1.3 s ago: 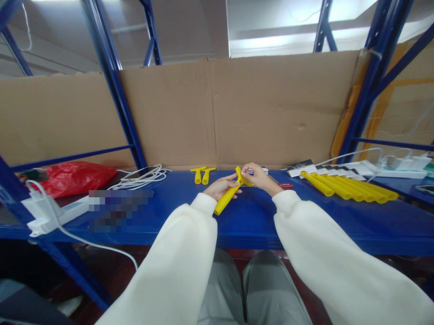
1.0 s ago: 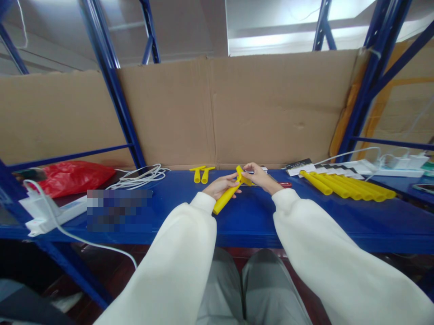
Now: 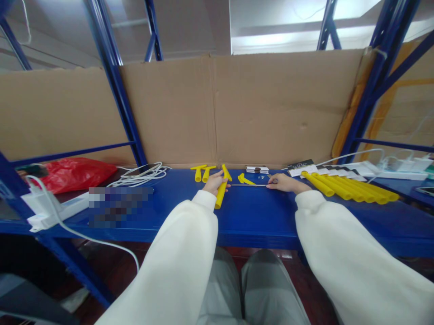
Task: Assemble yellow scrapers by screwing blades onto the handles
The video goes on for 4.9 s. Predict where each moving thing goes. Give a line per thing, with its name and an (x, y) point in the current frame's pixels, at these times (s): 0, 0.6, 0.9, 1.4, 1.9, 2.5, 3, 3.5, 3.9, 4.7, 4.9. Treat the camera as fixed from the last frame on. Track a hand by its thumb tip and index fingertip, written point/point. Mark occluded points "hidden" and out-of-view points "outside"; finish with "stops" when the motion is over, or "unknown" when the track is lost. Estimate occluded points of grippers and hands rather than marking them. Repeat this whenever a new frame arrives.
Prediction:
red-handled screwdriver: (271, 184) (261, 181) (259, 176) stops

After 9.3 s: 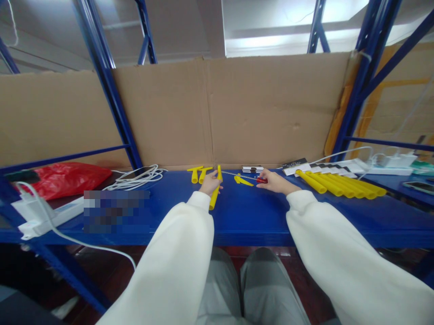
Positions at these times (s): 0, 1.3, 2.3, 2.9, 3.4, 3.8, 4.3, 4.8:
red-handled screwdriver: (250, 177) (250, 177) (251, 176) (253, 176) (251, 176) (252, 177) (255, 177) (260, 180)
left hand: (222, 181)/(217, 169) (222, 183)/(218, 169) (223, 183)/(219, 169) (223, 183)/(220, 169) (223, 183)/(220, 169) (224, 183)/(220, 169) (225, 183)/(222, 171) (227, 187)/(225, 176)
right hand: (257, 184)/(257, 180) (258, 182)/(261, 180) (259, 181)/(260, 181) (260, 180)/(262, 179) (259, 182)/(260, 181) (260, 182)/(262, 180) (265, 183)/(266, 181) (268, 185)/(270, 182)

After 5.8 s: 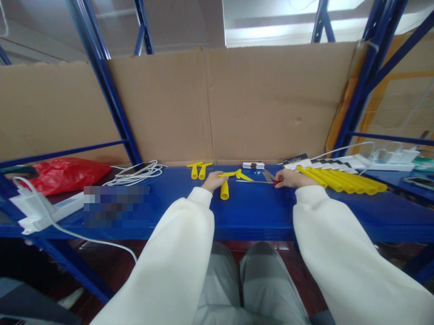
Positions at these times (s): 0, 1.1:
right hand: (275, 186)/(276, 184) (259, 170)/(256, 165)

